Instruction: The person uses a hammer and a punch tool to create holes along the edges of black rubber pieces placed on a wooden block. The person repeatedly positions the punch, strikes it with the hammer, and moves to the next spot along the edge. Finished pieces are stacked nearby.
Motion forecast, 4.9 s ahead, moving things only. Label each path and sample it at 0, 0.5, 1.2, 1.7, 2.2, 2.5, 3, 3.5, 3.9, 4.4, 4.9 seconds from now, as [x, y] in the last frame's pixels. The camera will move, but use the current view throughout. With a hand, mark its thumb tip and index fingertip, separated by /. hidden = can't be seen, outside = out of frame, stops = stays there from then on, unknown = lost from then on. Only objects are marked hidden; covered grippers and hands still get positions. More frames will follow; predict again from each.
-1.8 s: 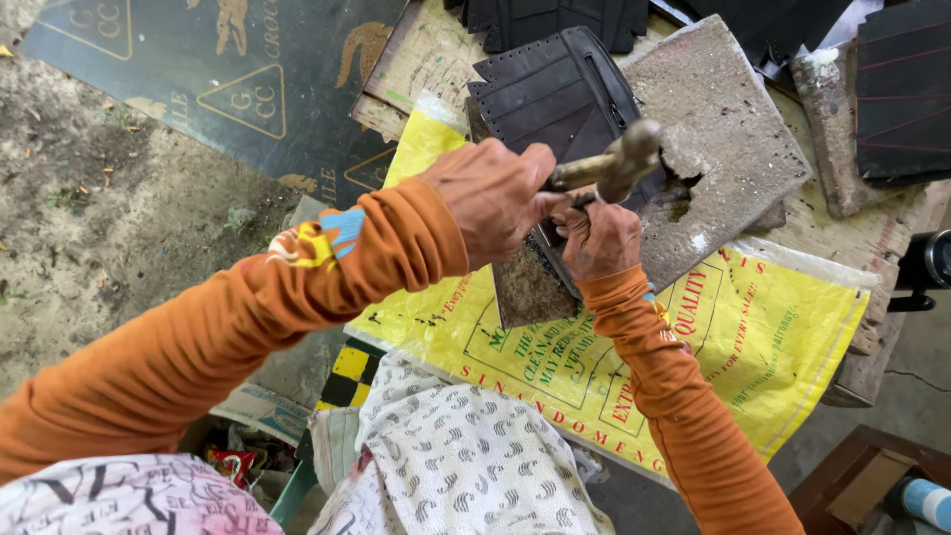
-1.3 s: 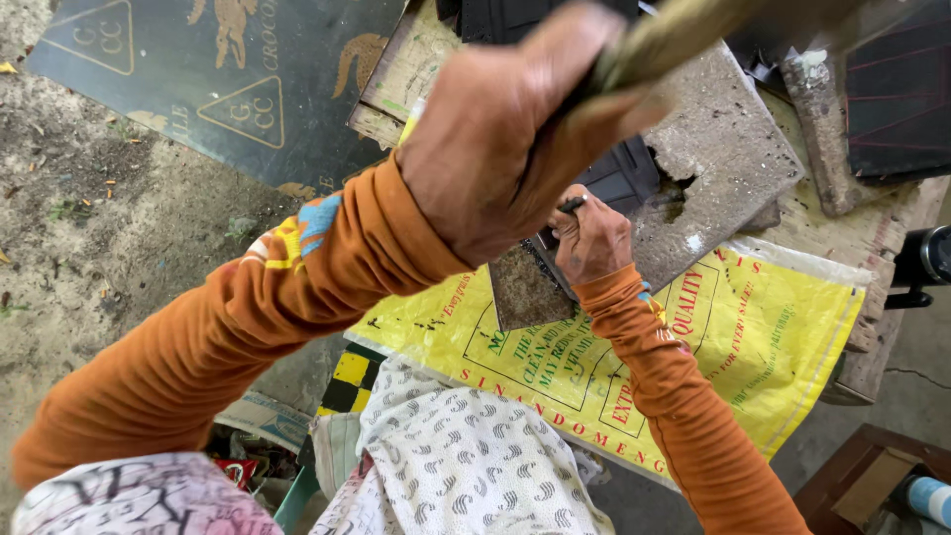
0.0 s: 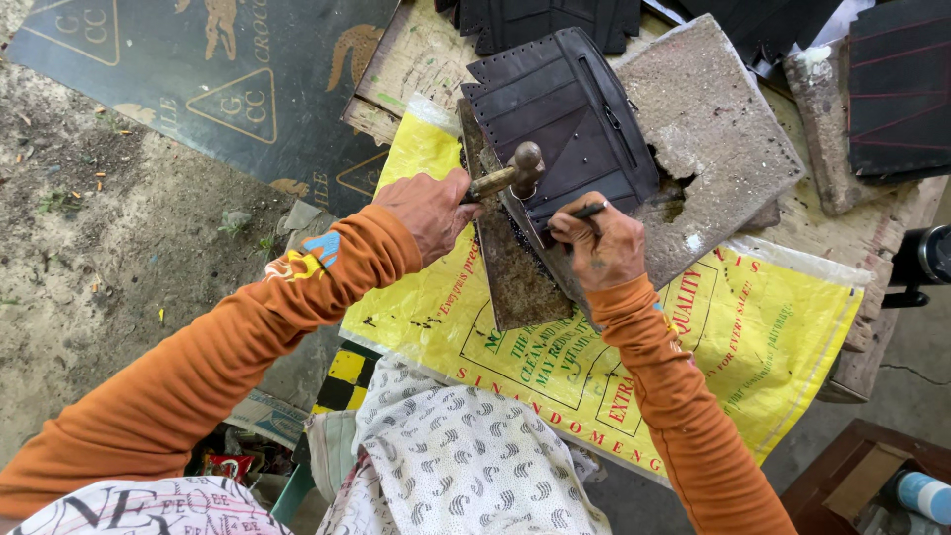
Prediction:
ball-peen hammer with wooden handle: [461, 193] [544, 199] [694, 3] [340, 171] [282, 171] stops
slim metal hole punch: [575, 215] [574, 217] [585, 208] [592, 201] [649, 211] [681, 245] [754, 267] [758, 284] [685, 247] [674, 231] [670, 215]
black rubber panel with zipper: [562, 126] [562, 126] [562, 126] [562, 126] [562, 126] [593, 161] [599, 162] [606, 177] [606, 171] [622, 169] [622, 164]
left hand: [480, 211]/[454, 196] [573, 208]/[536, 188] [638, 139]/[654, 53] [373, 164]/[353, 160] [424, 186]/[421, 159] [540, 146]/[530, 99] [547, 159]/[515, 123] [558, 138]/[552, 110] [546, 151]/[565, 128] [541, 168]/[567, 139] [538, 164]/[563, 135]
right hand: [562, 209]/[565, 218] [559, 210]/[558, 212] [569, 210]/[564, 201] [590, 184]/[579, 204] [638, 201]/[614, 201] [684, 227]/[668, 237] [758, 259]/[748, 259] [772, 279]/[756, 275] [697, 239]/[682, 238] [689, 224]/[673, 227] [678, 208]/[667, 206]

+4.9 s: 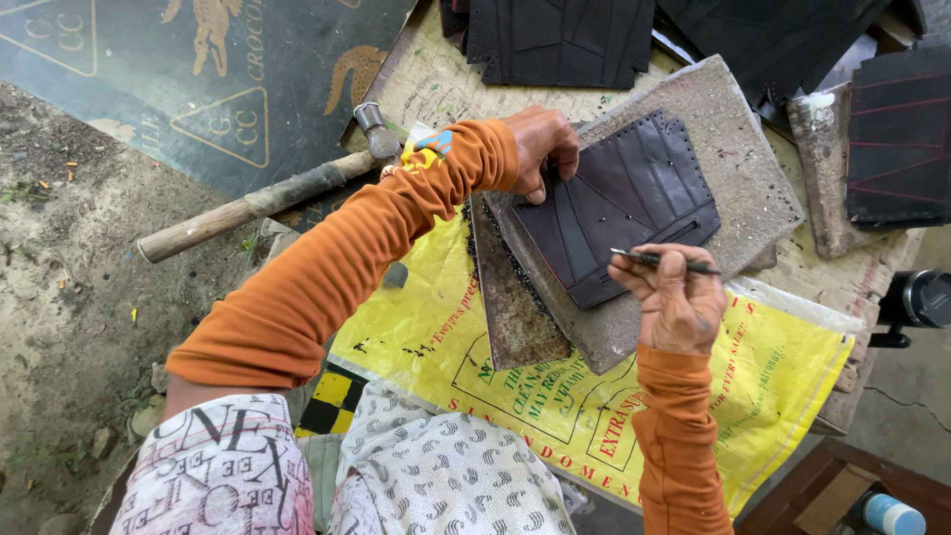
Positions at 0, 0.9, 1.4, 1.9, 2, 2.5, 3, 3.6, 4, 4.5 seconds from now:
ball-peen hammer with wooden handle: [275, 196] [275, 196] [297, 200] [423, 208] [490, 211] [655, 172] [483, 219] [493, 219] [520, 229] [505, 250]
slim metal hole punch: [666, 262] [567, 210] [560, 207] [557, 211] [557, 207] [561, 206] [569, 207] [565, 207] [560, 214] [563, 223]
left hand: [537, 199]/[563, 173] [431, 150]/[414, 112] [382, 174]/[355, 155] [484, 194]/[468, 180] [516, 213]/[497, 190] [586, 176]/[566, 138] [507, 222]/[471, 203] [518, 222]/[481, 200] [551, 222]/[510, 202] [527, 246]/[491, 217]
right hand: [675, 256]/[663, 252] [555, 200]/[553, 209] [546, 199]/[551, 209] [536, 202]/[548, 211] [538, 202]/[550, 212] [547, 198]/[549, 200] [550, 198]/[562, 206] [545, 202]/[554, 211] [539, 211]/[548, 215] [545, 207]/[551, 204]

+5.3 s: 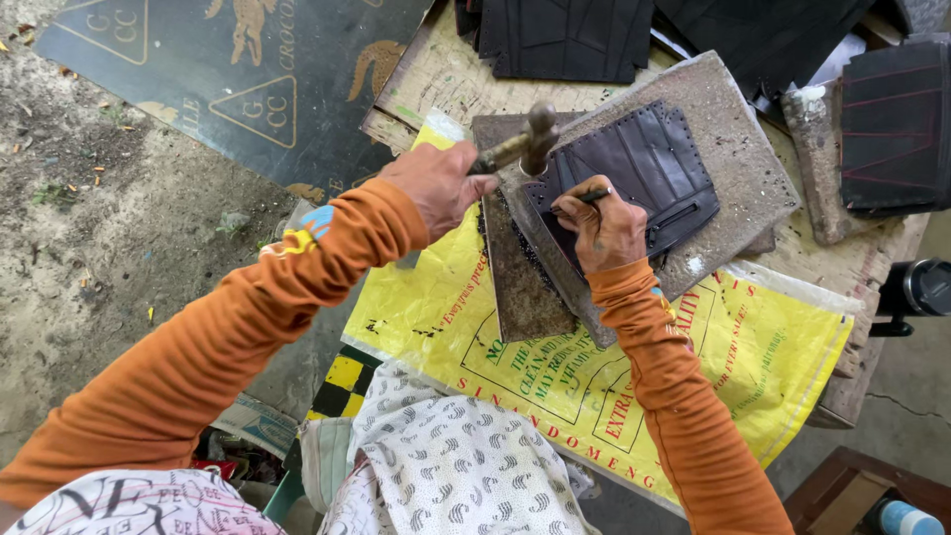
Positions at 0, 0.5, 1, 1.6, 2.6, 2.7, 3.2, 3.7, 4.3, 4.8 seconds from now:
ball-peen hammer with wooden handle: [473, 166] [542, 130] [489, 183] [482, 187] [538, 168] [577, 112] [466, 187] [494, 160] [470, 150] [534, 178]
left hand: [491, 181]/[460, 180] [578, 161]/[545, 141] [505, 202]/[474, 190] [498, 201]/[472, 188] [577, 182]/[535, 166] [600, 144]/[563, 132] [487, 207]/[453, 196] [494, 179]/[474, 171] [497, 167]/[456, 164] [558, 195]/[518, 185]

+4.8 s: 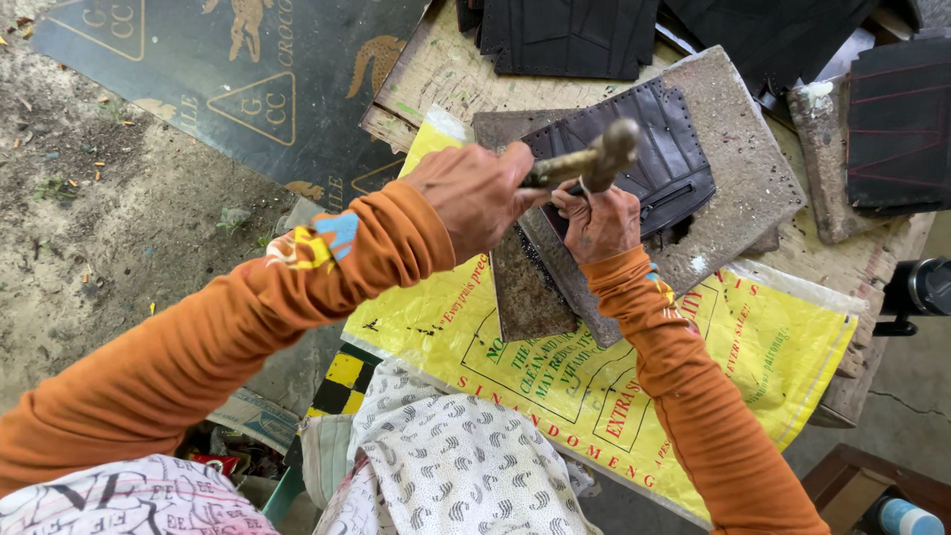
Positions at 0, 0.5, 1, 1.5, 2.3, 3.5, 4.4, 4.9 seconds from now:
ball-peen hammer with wooden handle: [528, 175] [517, 169] [477, 189] [485, 178] [562, 140] [479, 177] [530, 149] [632, 20]
slim metal hole punch: [574, 190] [583, 183] [592, 177] [588, 193] [580, 193] [590, 202] stops
left hand: [552, 193]/[512, 182] [535, 187]/[506, 175] [491, 207]/[461, 195] [497, 199]/[470, 185] [584, 172]/[547, 149] [492, 194]/[466, 180] [550, 170]/[526, 169] [610, 117]/[592, 94]
right hand: [556, 184]/[565, 191] [556, 183]/[570, 185] [575, 170]/[579, 183] [574, 186]/[576, 194] [559, 192]/[571, 197] [579, 199]/[579, 205] [566, 199]/[576, 205] [570, 200]/[576, 198]

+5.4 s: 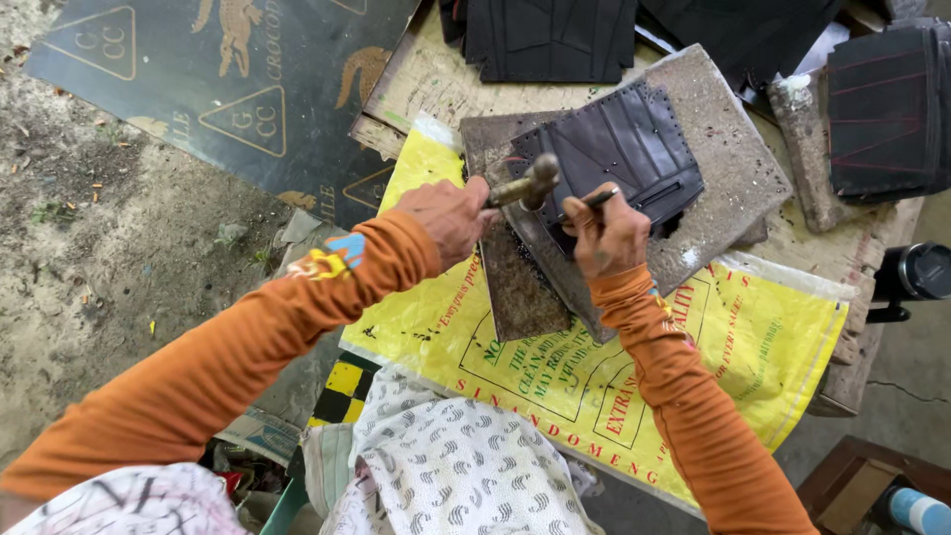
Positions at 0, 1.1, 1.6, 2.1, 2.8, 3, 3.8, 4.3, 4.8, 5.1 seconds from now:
ball-peen hammer with wooden handle: [478, 201] [485, 191] [482, 193] [489, 196] [651, 60] [552, 209] [318, 160] stops
slim metal hole punch: [588, 205] [588, 210] [590, 213] [591, 214] [593, 213] [598, 225] [621, 279] [675, 203] [593, 172] [585, 174]
black rubber panel with zipper: [612, 166] [612, 166] [612, 166] [612, 166] [612, 166] [612, 166] [612, 166] [594, 94] [553, 80] [547, 72]
left hand: [497, 205]/[474, 204] [500, 206]/[470, 195] [499, 207]/[470, 196] [502, 209]/[479, 197] [637, 137]/[614, 109] [600, 198]/[574, 182] [523, 153]/[502, 122] [525, 132]/[512, 87] [531, 128]/[518, 84] [532, 126]/[522, 81]
right hand: [569, 195]/[580, 203] [571, 206]/[581, 215] [577, 205]/[582, 215] [570, 209]/[578, 220] [575, 208]/[576, 209] [568, 213]/[574, 212] [608, 294]/[592, 299] [680, 188]/[672, 189] [580, 166]/[581, 178] [572, 169]/[577, 178]

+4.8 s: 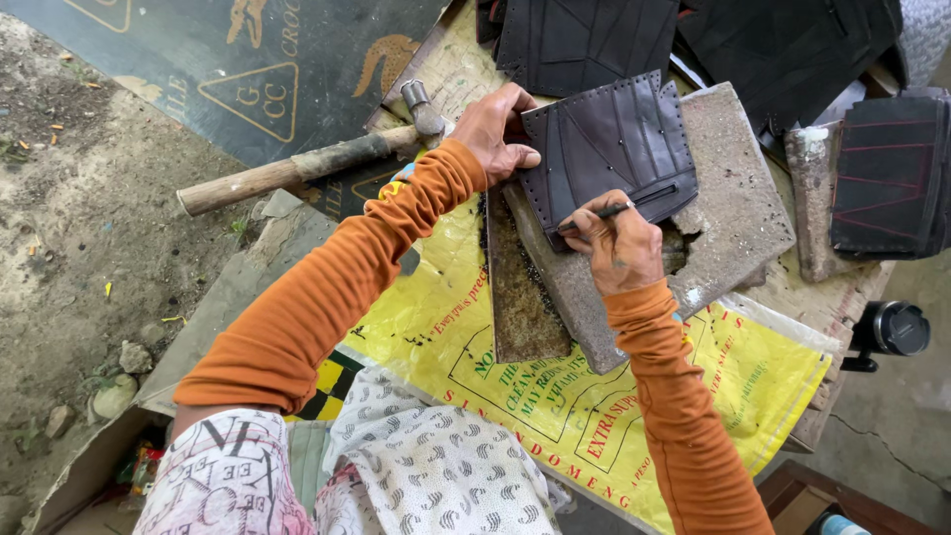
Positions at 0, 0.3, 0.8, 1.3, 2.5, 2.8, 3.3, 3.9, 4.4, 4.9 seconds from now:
ball-peen hammer with wooden handle: [312, 165] [312, 165] [312, 165] [315, 164] [552, 190] [618, 165] [479, 214] [479, 207] [485, 212] [537, 189]
slim metal hole punch: [597, 215] [589, 216] [585, 218] [589, 218] [575, 222] [569, 223] [598, 222] [595, 226] [593, 231] [584, 230]
black rubber panel with zipper: [606, 156] [607, 153] [609, 158] [641, 177] stops
left hand: [538, 158]/[531, 113] [540, 158]/[536, 111] [539, 153]/[534, 108] [392, 162]/[362, 124] [575, 203]/[543, 192] [623, 183]/[597, 166] [494, 231]/[464, 219] [497, 227]/[464, 214] [497, 229]/[465, 215] [555, 210]/[523, 203]
right hand: [586, 208]/[584, 218] [577, 209]/[580, 218] [571, 210]/[578, 218] [573, 210]/[578, 219] [554, 221]/[570, 223] [554, 222]/[565, 222] [589, 214]/[589, 226] [583, 221]/[584, 231] [575, 222]/[580, 232] [564, 224]/[575, 229]

